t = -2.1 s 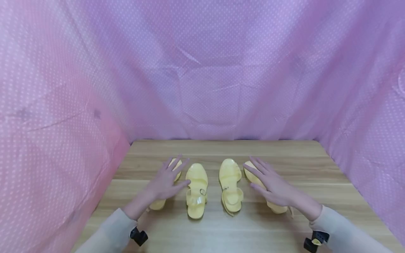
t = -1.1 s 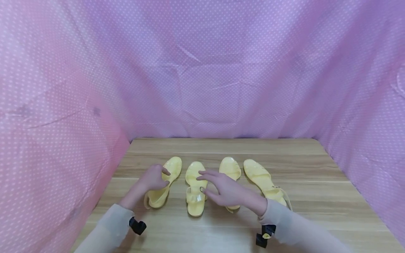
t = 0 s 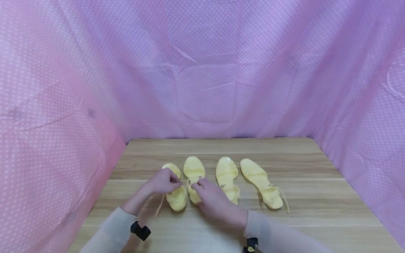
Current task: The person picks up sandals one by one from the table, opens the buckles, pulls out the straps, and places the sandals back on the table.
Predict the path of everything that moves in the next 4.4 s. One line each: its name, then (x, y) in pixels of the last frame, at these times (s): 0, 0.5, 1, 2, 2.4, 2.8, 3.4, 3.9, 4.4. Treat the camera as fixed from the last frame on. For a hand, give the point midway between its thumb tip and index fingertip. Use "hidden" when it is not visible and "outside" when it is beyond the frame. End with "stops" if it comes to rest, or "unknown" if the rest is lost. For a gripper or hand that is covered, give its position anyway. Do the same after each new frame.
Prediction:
yellow strappy sandal: (174, 188) (187, 195) (188, 205) stops
left hand: (178, 188) (193, 192) (191, 208) (187, 216) stops
right hand: (194, 197) (202, 189) (191, 209) (188, 213) (188, 216) (188, 216) (189, 216) (188, 215) (192, 215)

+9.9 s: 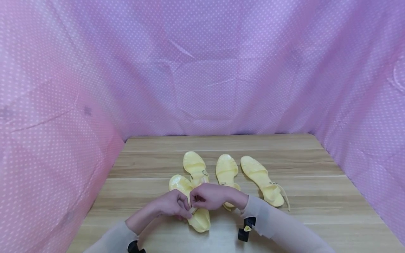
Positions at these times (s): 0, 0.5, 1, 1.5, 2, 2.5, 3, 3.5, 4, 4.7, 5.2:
right hand: (192, 209) (193, 208) (182, 205) (193, 206) (190, 207) stops

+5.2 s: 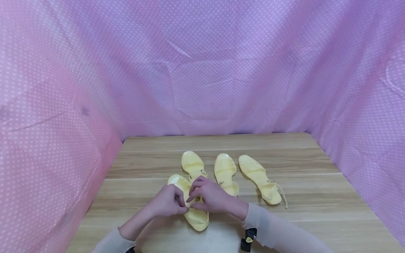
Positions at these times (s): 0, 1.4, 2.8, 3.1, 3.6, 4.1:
yellow strappy sandal: (188, 203) (187, 202) (171, 179) stops
left hand: (183, 213) (175, 178) (195, 161) (202, 173) (199, 175) (198, 178)
right hand: (187, 207) (190, 218) (197, 178) (208, 179) (204, 178) (203, 179)

